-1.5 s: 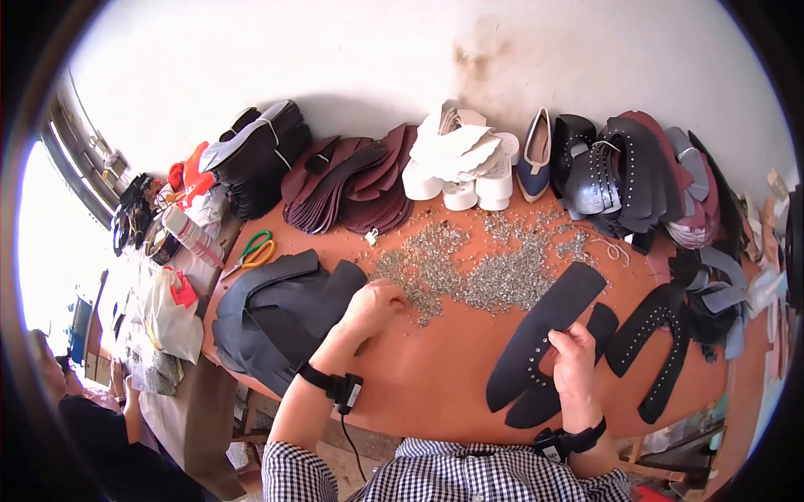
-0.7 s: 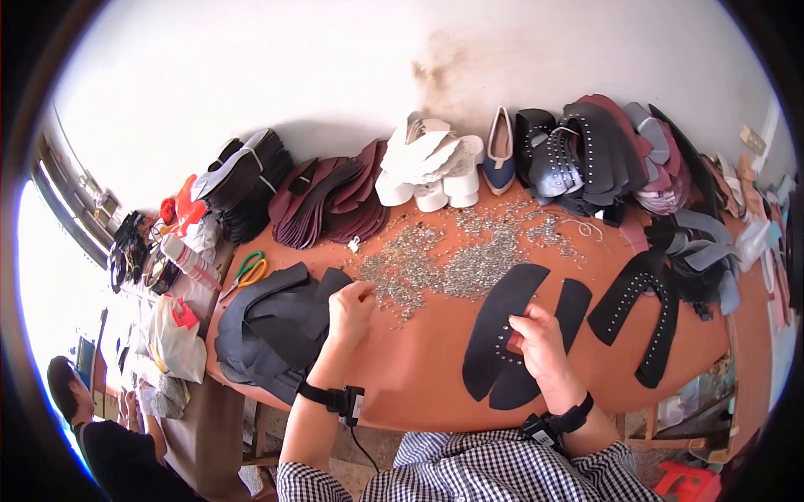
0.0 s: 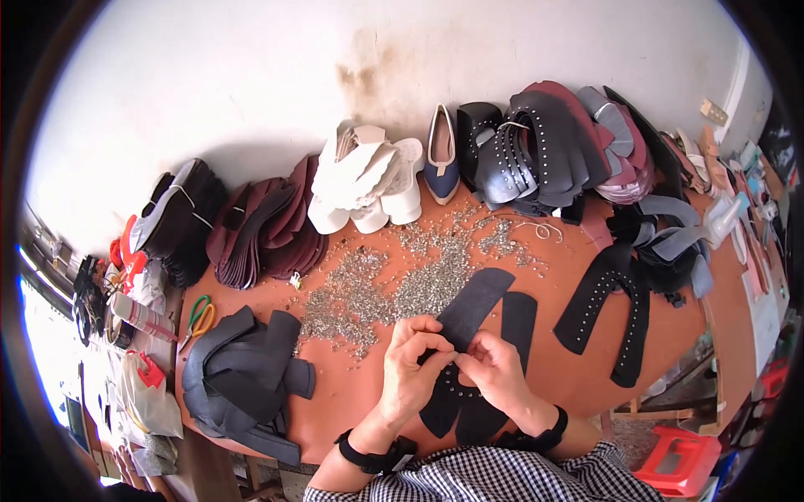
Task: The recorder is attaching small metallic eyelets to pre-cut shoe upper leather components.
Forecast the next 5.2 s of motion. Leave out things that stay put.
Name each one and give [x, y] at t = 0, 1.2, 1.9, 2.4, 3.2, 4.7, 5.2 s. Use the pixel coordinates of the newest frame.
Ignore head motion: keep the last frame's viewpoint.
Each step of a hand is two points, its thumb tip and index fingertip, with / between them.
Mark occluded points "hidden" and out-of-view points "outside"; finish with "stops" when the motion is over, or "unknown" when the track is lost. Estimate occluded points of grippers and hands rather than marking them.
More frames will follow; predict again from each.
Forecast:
left hand: [450, 355]/[446, 348] [457, 344]/[432, 303] [456, 347]/[442, 316] [456, 350]/[442, 322] [454, 349]/[449, 343] [458, 347]/[437, 314] [456, 346]/[452, 315]
right hand: [456, 356]/[462, 355] [463, 346]/[468, 346] [462, 346]/[464, 347] [464, 341]/[464, 346] [470, 333]/[469, 340] [467, 347]/[468, 350] [467, 343]/[463, 328]

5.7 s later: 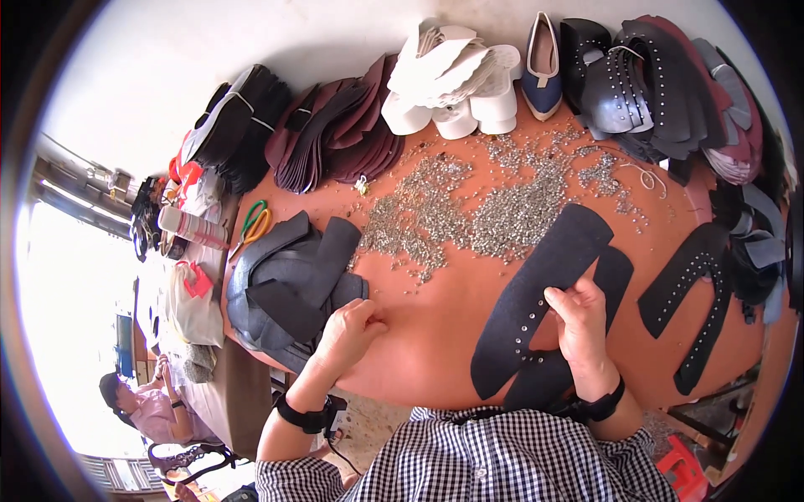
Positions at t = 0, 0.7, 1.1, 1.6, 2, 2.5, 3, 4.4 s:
black U-shaped leather shoe upper: [518, 314] [546, 267] [553, 265] [539, 269] [537, 264] [548, 275] [541, 272] [517, 291]
left hand: [382, 326]/[378, 317] [520, 298]/[523, 290] [536, 293]/[541, 285] [537, 284]/[528, 237] [538, 284]/[523, 221] [543, 292]/[539, 245] [537, 291]/[531, 250] [425, 270]/[421, 263]
right hand: [551, 291]/[550, 282] [537, 290]/[542, 289] [535, 298]/[545, 304] [537, 297]/[546, 298] [548, 290]/[549, 295] [554, 295]/[552, 282] [552, 294]/[545, 281] [549, 283]/[553, 281]

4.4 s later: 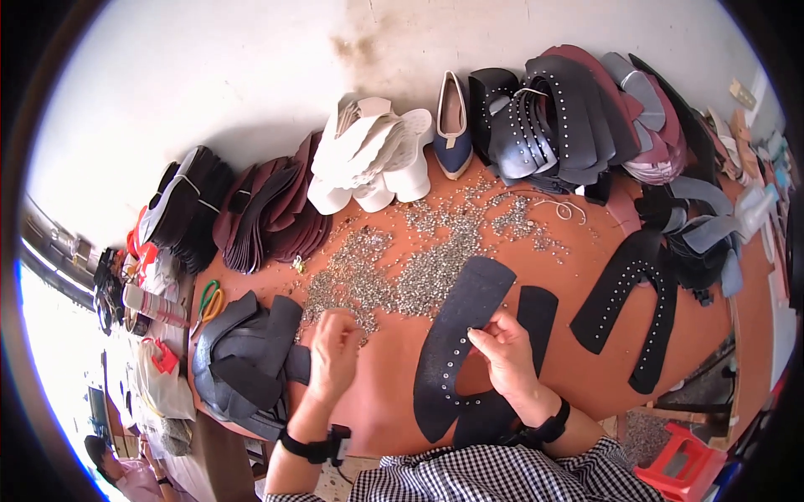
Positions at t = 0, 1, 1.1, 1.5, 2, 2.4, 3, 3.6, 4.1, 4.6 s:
black U-shaped leather shoe upper: [445, 341] [468, 314] [469, 314] [475, 312] [465, 316] [468, 315] [469, 317] [465, 317] [463, 314] [453, 355]
left hand: [361, 334]/[355, 329] [462, 335]/[456, 325] [464, 335]/[457, 325] [468, 338]/[458, 324] [459, 338]/[456, 324] [454, 332]/[455, 326] [455, 334]/[455, 327] [456, 335]/[452, 326] [462, 327]/[443, 295] [399, 300]/[398, 281]
right hand: [474, 329]/[477, 326] [469, 342]/[472, 341] [473, 338]/[472, 340] [482, 326]/[473, 333] [472, 335]/[463, 342] [469, 335]/[465, 346] [468, 339]/[465, 350] [468, 341]/[470, 340] [471, 335]/[469, 333] [494, 320]/[492, 312]

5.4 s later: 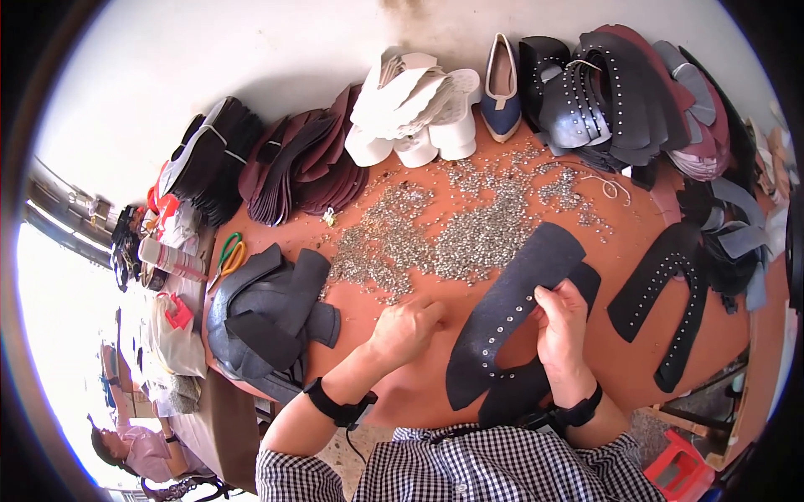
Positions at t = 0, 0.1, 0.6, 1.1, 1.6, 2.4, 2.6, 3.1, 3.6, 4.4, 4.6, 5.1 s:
black U-shaped leather shoe upper: [487, 326] [489, 322] [520, 277] [523, 277] [504, 283] [488, 328] [481, 331] [474, 332] [478, 331] [470, 328] [474, 324] [493, 326]
left hand: [438, 325]/[438, 318] [437, 323]/[437, 318] [502, 297]/[504, 290] [511, 299]/[512, 290] [506, 298]/[491, 249] [508, 299]/[501, 259] [506, 306]/[503, 265] [506, 303]/[502, 267] [423, 288]/[424, 270] [384, 288]/[386, 288] [447, 305]/[452, 300] [500, 301]/[504, 292]
right hand: [539, 287]/[536, 283] [535, 289]/[534, 290] [518, 297]/[521, 289] unknown

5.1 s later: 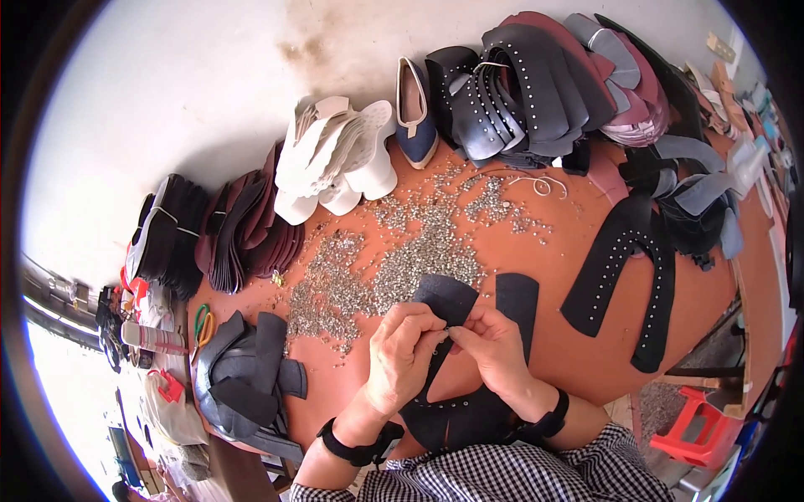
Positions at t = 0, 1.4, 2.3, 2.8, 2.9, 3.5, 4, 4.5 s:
black U-shaped leather shoe upper: [437, 356] [426, 371] [445, 372] [429, 367] [430, 368] [438, 366] [437, 360] [425, 379]
left hand: [438, 331]/[437, 324] [444, 335]/[427, 287] [319, 335]/[320, 333] [326, 340]/[322, 339] [329, 340]/[325, 338] [438, 333]/[435, 324] [442, 331]/[439, 324] [439, 332]/[428, 295]

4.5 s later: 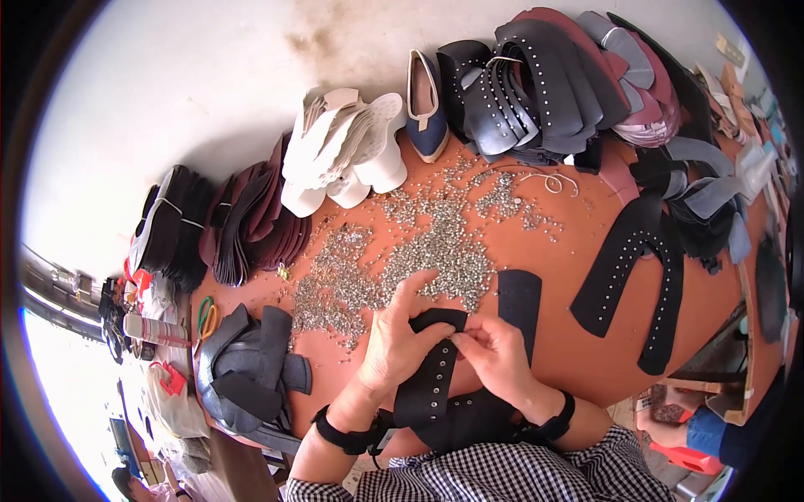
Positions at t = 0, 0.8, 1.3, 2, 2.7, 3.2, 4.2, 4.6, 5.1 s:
black U-shaped leather shoe upper: [430, 376] [435, 365] [442, 365] [435, 356] [433, 355] [414, 364] [472, 390] stops
left hand: [445, 330]/[435, 292] [325, 342]/[324, 336] [345, 338]/[343, 337] [341, 341]/[336, 335] [316, 329]/[317, 328] [373, 335]/[376, 328] [475, 332]/[470, 329] [477, 331]/[460, 317] [475, 328]/[458, 300]
right hand: [454, 339]/[456, 329] [473, 313]/[468, 309] [479, 305]/[472, 301] [490, 259]/[496, 243] [533, 271]/[540, 261] [522, 298]/[510, 278] [489, 331]/[480, 318] [490, 330]/[484, 328] [488, 329]/[486, 322]

